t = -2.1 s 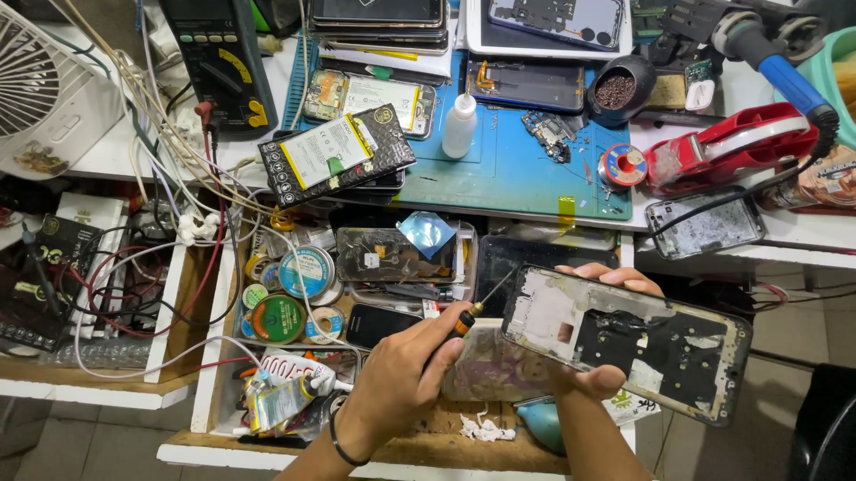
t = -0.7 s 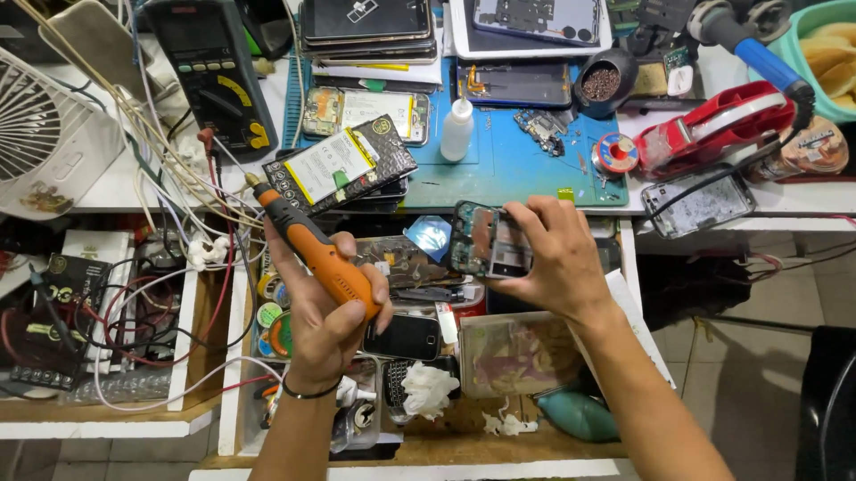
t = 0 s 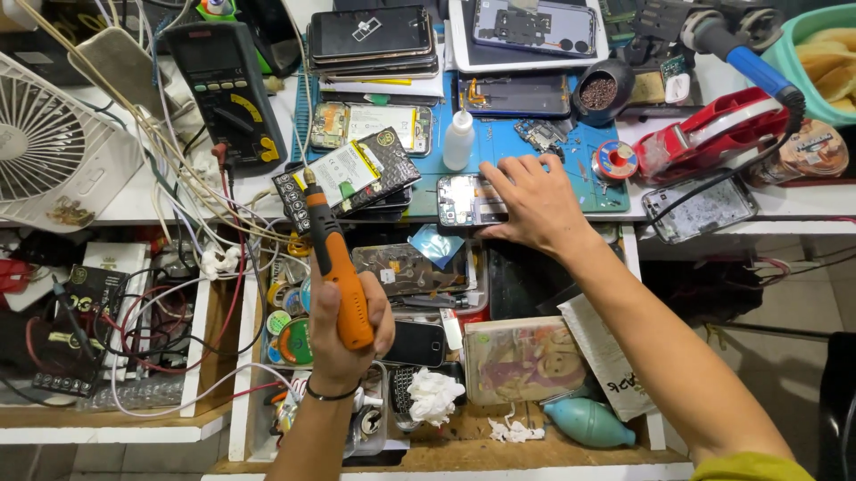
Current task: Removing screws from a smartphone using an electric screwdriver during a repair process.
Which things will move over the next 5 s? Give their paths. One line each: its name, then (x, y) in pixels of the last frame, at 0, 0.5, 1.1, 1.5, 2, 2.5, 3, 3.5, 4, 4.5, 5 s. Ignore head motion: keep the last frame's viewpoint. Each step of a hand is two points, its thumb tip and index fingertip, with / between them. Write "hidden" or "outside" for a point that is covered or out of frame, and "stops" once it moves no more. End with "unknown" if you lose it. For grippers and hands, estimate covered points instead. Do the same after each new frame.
orange and black electric screwdriver: (334, 261) (390, 269) (516, 283) (515, 283) (546, 302) (564, 309) (561, 313) (539, 300) (560, 310) (557, 306) (528, 294)
left hand: (325, 285)/(332, 226) (435, 303)/(414, 259) (516, 347)/(487, 255) (524, 349)/(487, 258) (540, 368)/(528, 285) (544, 373)/(542, 294) (541, 375)/(541, 294) (530, 359)/(520, 282) (540, 368)/(541, 297) (536, 360)/(537, 291) (524, 357)/(509, 288)
right hand: (487, 236)/(485, 167) (481, 244)/(472, 203) (527, 274)/(491, 270) (540, 276)/(484, 253) (601, 206)/(563, 217) (652, 199)/(608, 210) (668, 194)/(621, 201) (621, 196)/(583, 196) (677, 198)/(645, 209) (683, 181)/(651, 197) (785, 205)/(751, 216)

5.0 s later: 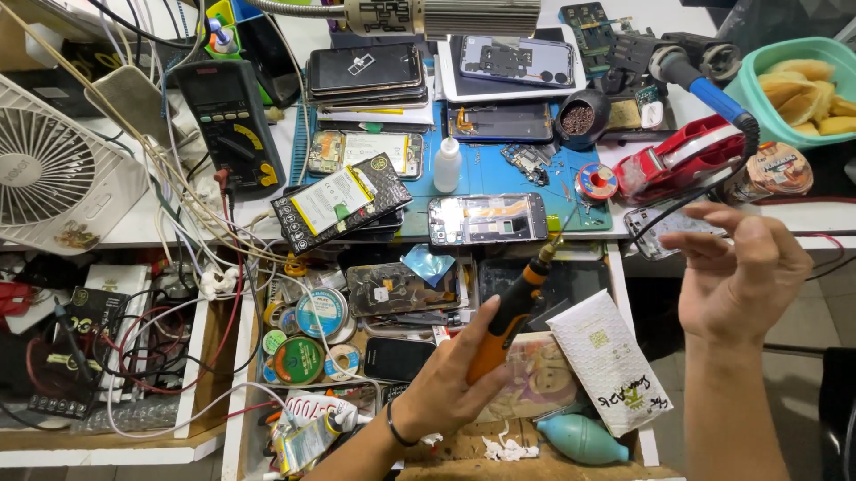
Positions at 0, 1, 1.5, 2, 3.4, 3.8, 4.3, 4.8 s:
orange and black electric screwdriver: (511, 309) (504, 306) (524, 313) (535, 315) (401, 269) (476, 287) (498, 298) (515, 305)
left hand: (509, 370)/(492, 303) (499, 360)/(485, 300) (505, 361)/(502, 309) (514, 363)/(511, 315) (423, 319)/(380, 267) (473, 332)/(456, 286) (486, 343)/(475, 296) (494, 350)/(490, 307)
right hand: (740, 221)/(713, 232) (643, 232)/(617, 219) (617, 212)/(605, 222) (648, 211)/(635, 220) (673, 288)/(684, 266) (586, 208)/(546, 198) (578, 207)/(567, 202) (608, 211)/(586, 214)

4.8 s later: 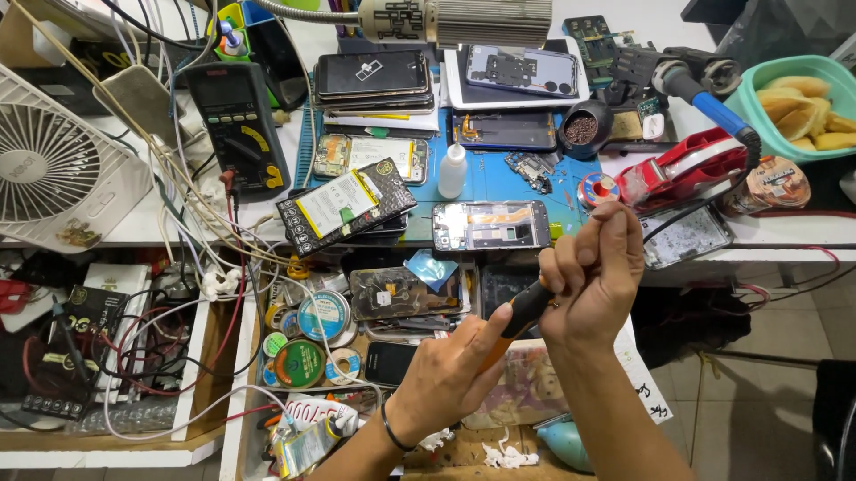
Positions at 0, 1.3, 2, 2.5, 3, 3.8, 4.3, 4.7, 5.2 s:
orange and black electric screwdriver: (524, 310) (526, 327) (407, 304) (404, 299) (403, 299) (407, 299) (391, 300) (411, 292) (450, 294)
disassembled smartphone frame: (491, 226) (491, 226) (491, 226) (486, 228) (495, 230) (520, 222) (553, 225) (558, 241) (576, 251)
left hand: (500, 355)/(499, 312) (490, 368)/(507, 323) (431, 343)/(385, 303) (426, 337)/(380, 298) (426, 336)/(380, 296) (429, 340)/(382, 299) (437, 336)/(384, 279) (455, 343)/(398, 272) (479, 357)/(440, 274)
right hand: (619, 218)/(598, 221) (825, 301)/(806, 238) (514, 275)/(501, 203) (495, 265)/(475, 199) (515, 257)/(490, 207) (526, 267)/(508, 189) (558, 255)/(521, 221) (607, 239)/(531, 208) (630, 250)/(549, 218)

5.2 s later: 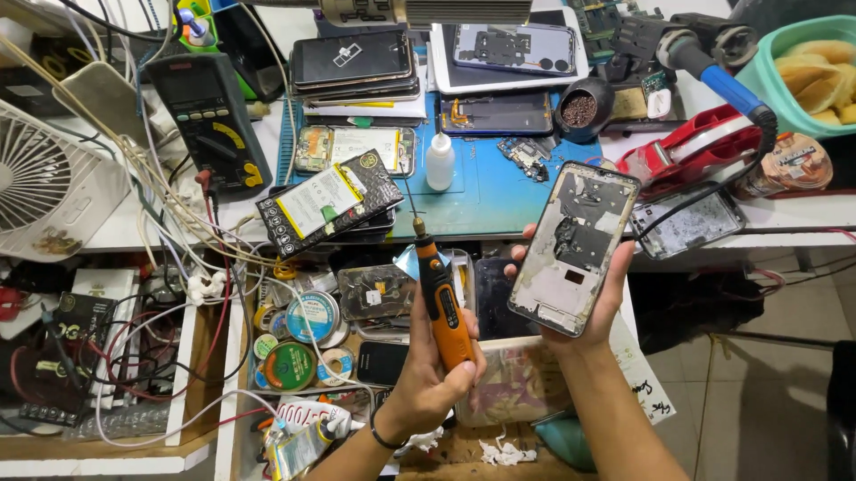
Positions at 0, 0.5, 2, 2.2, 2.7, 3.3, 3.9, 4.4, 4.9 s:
orange and black electric screwdriver: (440, 297) (450, 293) (450, 292) (448, 293) (448, 294) (447, 295) (460, 318) (469, 355) (468, 348)
disassembled smartphone frame: (574, 249) (586, 238) (585, 241) (585, 243) (588, 244) (586, 247) (594, 243) (608, 246) (606, 245)
left hand: (472, 362)/(429, 276) (477, 362)/(434, 273) (469, 357)/(434, 266) (469, 362)/(434, 268) (469, 362)/(435, 267) (467, 361)/(433, 271) (465, 356)/(454, 310) (484, 362)/(488, 307) (480, 385)/(471, 315)
right hand: (633, 246)/(545, 212) (631, 240)/(560, 209) (643, 248)/(576, 201) (642, 249)/(576, 203) (641, 248)/(574, 205) (640, 251)/(573, 207) (639, 248)/(576, 207) (655, 255)/(578, 214) (653, 258)/(577, 215)

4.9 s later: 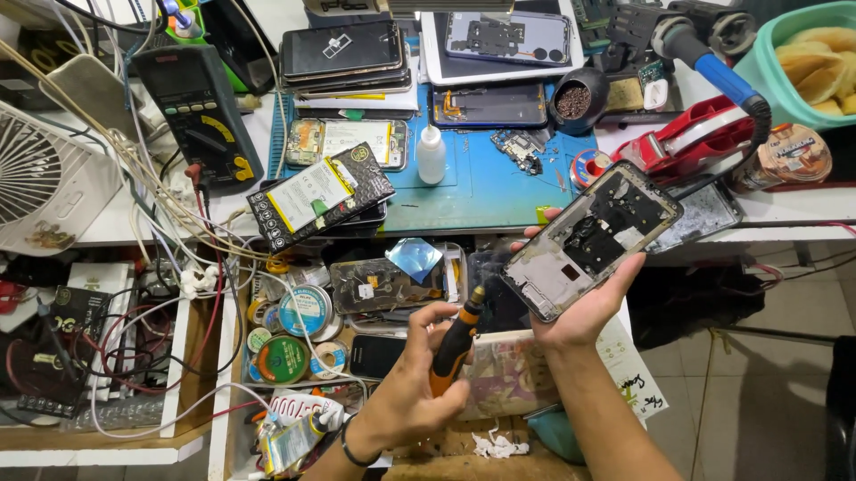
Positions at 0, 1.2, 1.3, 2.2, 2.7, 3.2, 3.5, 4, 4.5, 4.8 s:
orange and black electric screwdriver: (455, 343) (434, 308) (446, 324) (458, 335) stops
left hand: (465, 380)/(458, 310) (428, 319)/(447, 273) (458, 345)/(453, 303) (472, 345)/(481, 295) stops

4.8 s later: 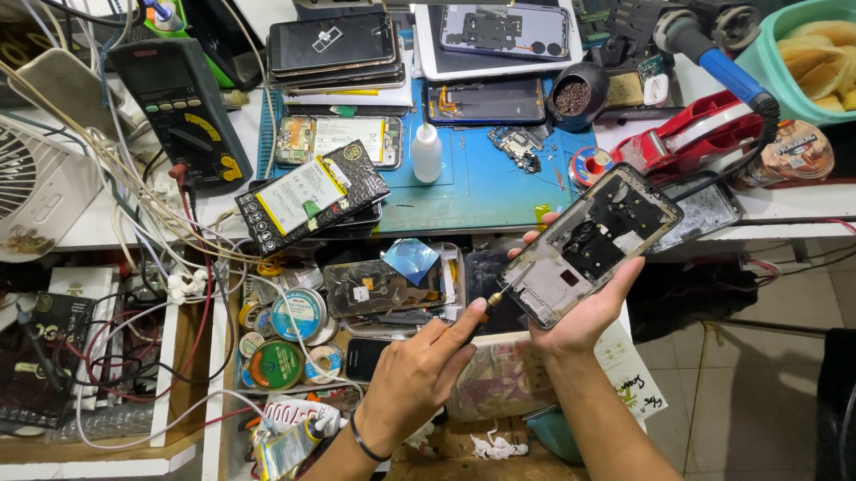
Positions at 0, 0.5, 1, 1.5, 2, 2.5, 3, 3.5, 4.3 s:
orange and black electric screwdriver: (457, 337) (457, 338) (456, 338) (461, 342) (455, 341) (475, 339) stops
left hand: (470, 349)/(477, 299) (470, 350)/(477, 301) (467, 350)/(476, 301) (474, 353)/(481, 304) (468, 348)/(469, 295) (492, 346)/(488, 276) stops

